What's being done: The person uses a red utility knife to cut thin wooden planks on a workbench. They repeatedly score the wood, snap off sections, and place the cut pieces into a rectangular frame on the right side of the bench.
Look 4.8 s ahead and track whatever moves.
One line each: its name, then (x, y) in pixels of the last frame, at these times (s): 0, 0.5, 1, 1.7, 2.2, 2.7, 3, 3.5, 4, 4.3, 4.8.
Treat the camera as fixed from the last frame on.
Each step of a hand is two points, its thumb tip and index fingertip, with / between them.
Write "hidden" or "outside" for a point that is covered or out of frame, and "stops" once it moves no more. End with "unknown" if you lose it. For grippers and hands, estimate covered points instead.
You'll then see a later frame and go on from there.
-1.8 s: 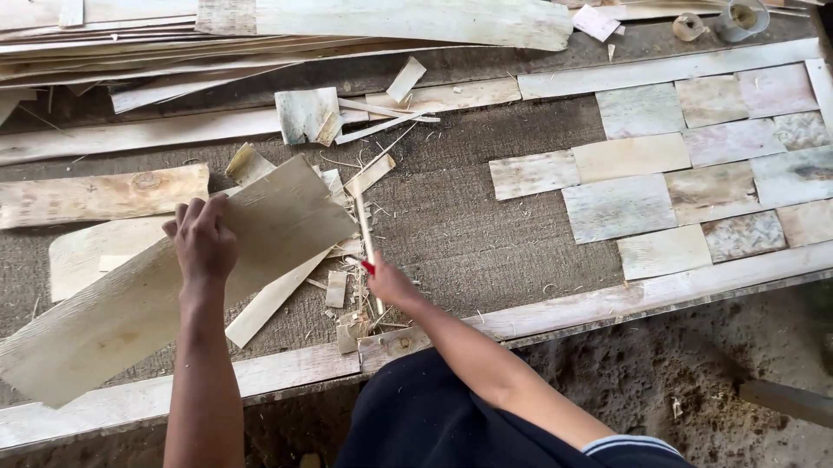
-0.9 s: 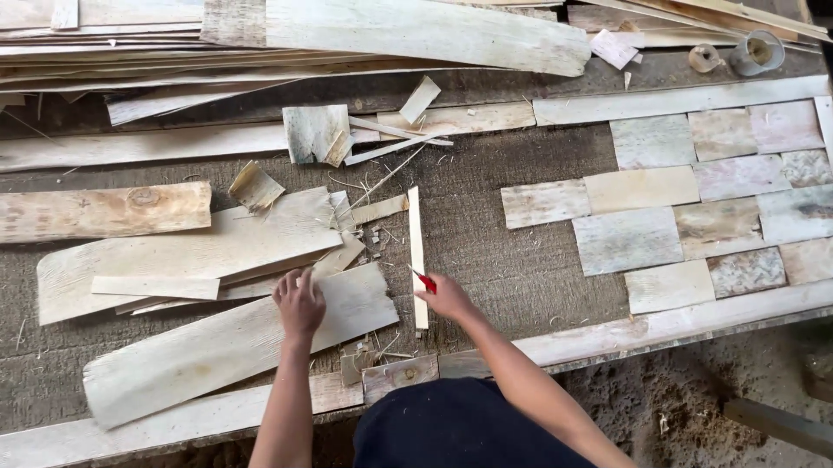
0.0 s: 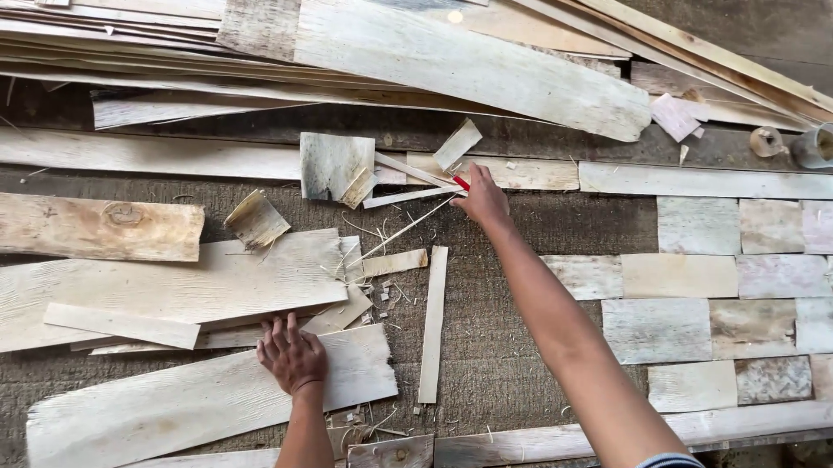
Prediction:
red utility knife: (462, 183) (452, 185) (463, 191) (437, 222) (441, 219) (437, 208) (412, 201) (316, 213) (349, 164) (347, 158) (302, 185)
bunch of thin wood slivers: (416, 192) (413, 197) (415, 212) (406, 211) (406, 213) (398, 202) (378, 189) (245, 263) stops
grey stained square wood scrap: (337, 168) (337, 168) (337, 168) (337, 168) (337, 168) (325, 159) (304, 153) (291, 153) (291, 153) (291, 153) (232, 176)
right hand: (449, 202)/(472, 163) (451, 195)/(451, 181) (455, 198)/(457, 191) (425, 238)/(430, 206) (441, 227)/(441, 221) (433, 217)/(432, 210) (406, 209)/(405, 203) (307, 230)/(305, 219) (330, 175)/(342, 163) (327, 167)/(341, 159) (275, 194)/(290, 195)

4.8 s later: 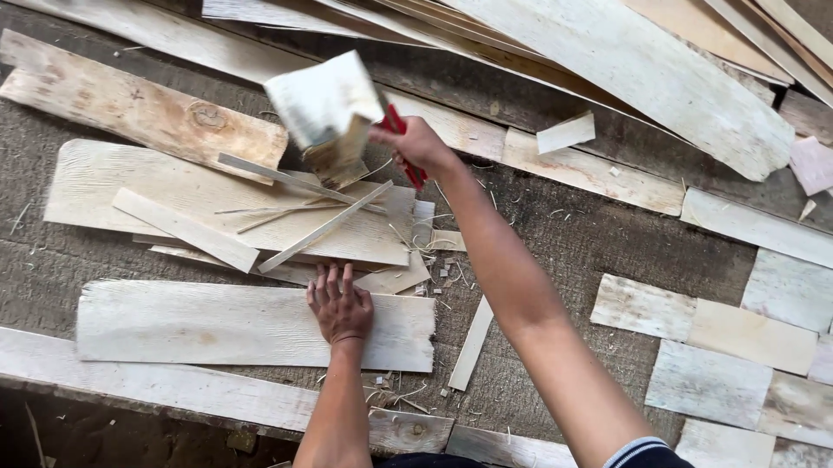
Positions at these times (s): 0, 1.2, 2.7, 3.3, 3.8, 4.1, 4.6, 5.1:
red utility knife: (398, 134) (475, 133) (518, 312) (484, 360) (450, 352) (440, 354) (466, 380) (546, 386)
wide pale wooden plank: (255, 325) (255, 325) (255, 325) (255, 325) (255, 325) (257, 330) (284, 348) (391, 344)
narrow straight wooden strip: (475, 334) (475, 334) (486, 339) (434, 368) (301, 328) (313, 337) (351, 342) (475, 350)
grey stained square wood scrap: (325, 104) (297, 129) stops
left hand: (355, 290)/(350, 263) (357, 289)/(352, 263) (357, 289)/(352, 266) (361, 355)/(362, 335) (290, 369)/(295, 363) (308, 375)/(313, 365) (336, 375)/(341, 363) (440, 375)/(442, 362)
right hand: (370, 136)/(383, 141) (458, 140)/(463, 140) (504, 314)/(509, 309) (469, 347)/(473, 341) (418, 359)/(433, 355) (416, 368)/(429, 357) (447, 372)/(453, 363) (533, 377)/(536, 369)

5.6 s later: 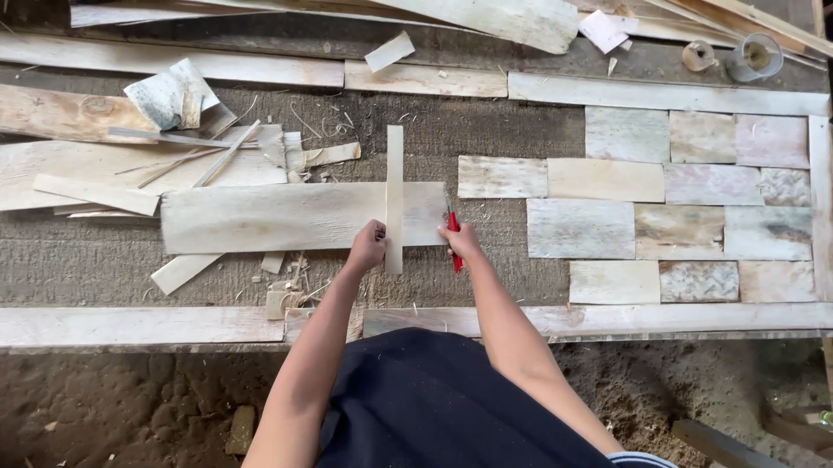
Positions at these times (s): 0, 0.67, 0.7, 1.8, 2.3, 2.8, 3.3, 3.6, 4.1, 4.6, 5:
red utility knife: (454, 233) (450, 240) (450, 240) (450, 238) (441, 243) stops
narrow straight wooden strip: (394, 199) (421, 197) (422, 197) (429, 195) stops
left hand: (390, 240)/(386, 232) (420, 233)/(416, 227) (420, 233)/(417, 227) (428, 227)/(430, 195) stops
right hand: (438, 229)/(445, 227) (430, 239)/(435, 238) (430, 240)/(434, 238) (432, 244)/(439, 243) (424, 255)/(442, 241) stops

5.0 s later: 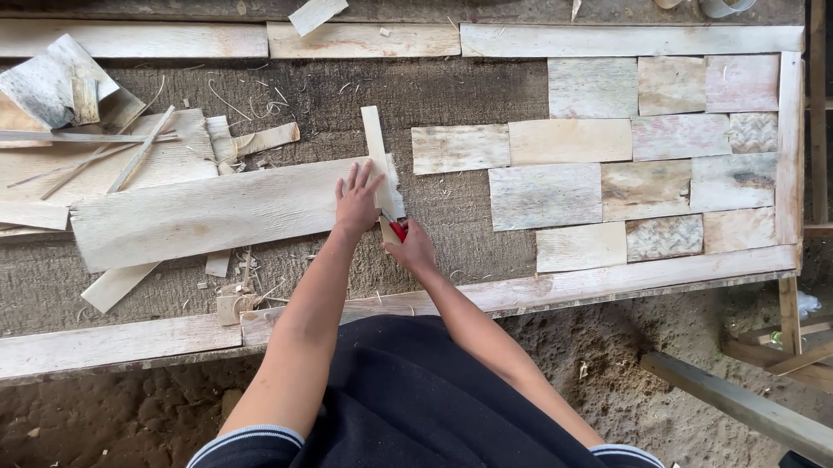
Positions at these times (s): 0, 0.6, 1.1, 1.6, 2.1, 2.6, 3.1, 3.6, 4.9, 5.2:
red utility knife: (398, 231) (420, 198) (414, 207) (413, 207) (414, 207) (414, 206) (415, 206) (411, 200) (394, 205) (399, 237)
right hand: (382, 247)/(398, 231) (417, 200)/(414, 198) (399, 226)/(408, 222) (395, 229)/(407, 222) (394, 230)/(407, 224) (395, 229)/(406, 223) (395, 229)/(407, 223) (396, 216)/(406, 214) (390, 226)/(398, 220) (390, 260)/(401, 252)

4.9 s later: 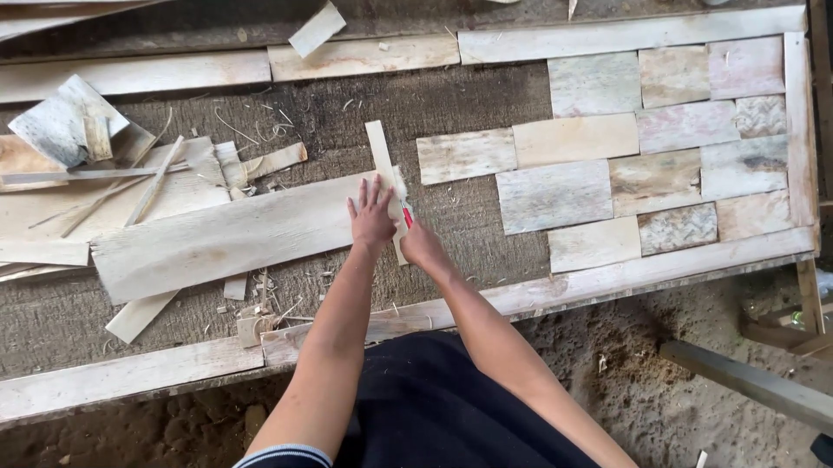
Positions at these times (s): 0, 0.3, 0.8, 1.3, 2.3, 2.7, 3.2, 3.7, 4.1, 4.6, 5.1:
red utility knife: (407, 217) (414, 248) (416, 212) (399, 179) (415, 238) (421, 234) (404, 182) (403, 180) (400, 179) (405, 203) (417, 245)
right hand: (405, 238)/(412, 231) (407, 272)/(416, 263) (411, 234)/(419, 226) (391, 204)/(402, 198) (409, 261)/(417, 252) (416, 254)/(423, 250) (399, 204)/(408, 201) (397, 201)/(406, 197) (395, 198)/(404, 194) (399, 222)/(409, 214) (411, 265)/(421, 258)

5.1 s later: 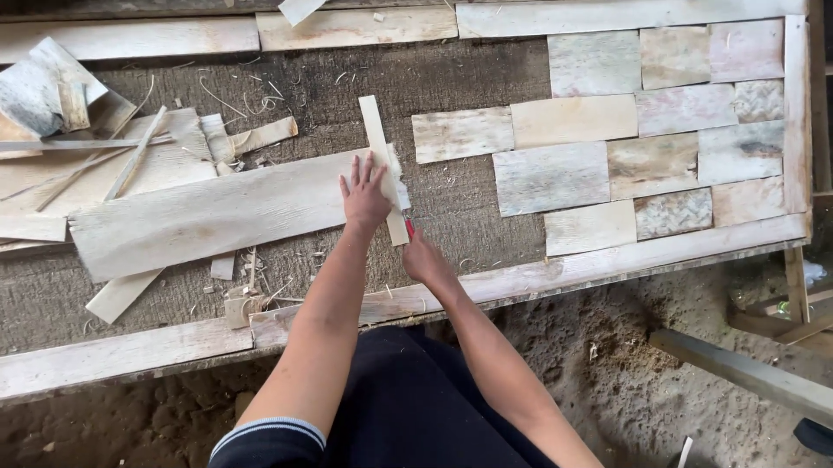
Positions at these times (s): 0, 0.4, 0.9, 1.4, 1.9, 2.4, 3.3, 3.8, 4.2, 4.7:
red utility knife: (410, 227) (410, 193) (395, 159) (394, 160) (406, 215) (415, 224) (394, 158) (403, 195) (409, 224) (438, 254)
right hand: (404, 248)/(414, 241) (404, 212)/(413, 202) (392, 175)/(399, 173) (387, 179)/(395, 176) (403, 239)/(411, 224) (407, 240)/(415, 240) (387, 179)/(398, 179) (401, 212)/(410, 206) (402, 250)/(413, 239) (430, 262)/(433, 261)

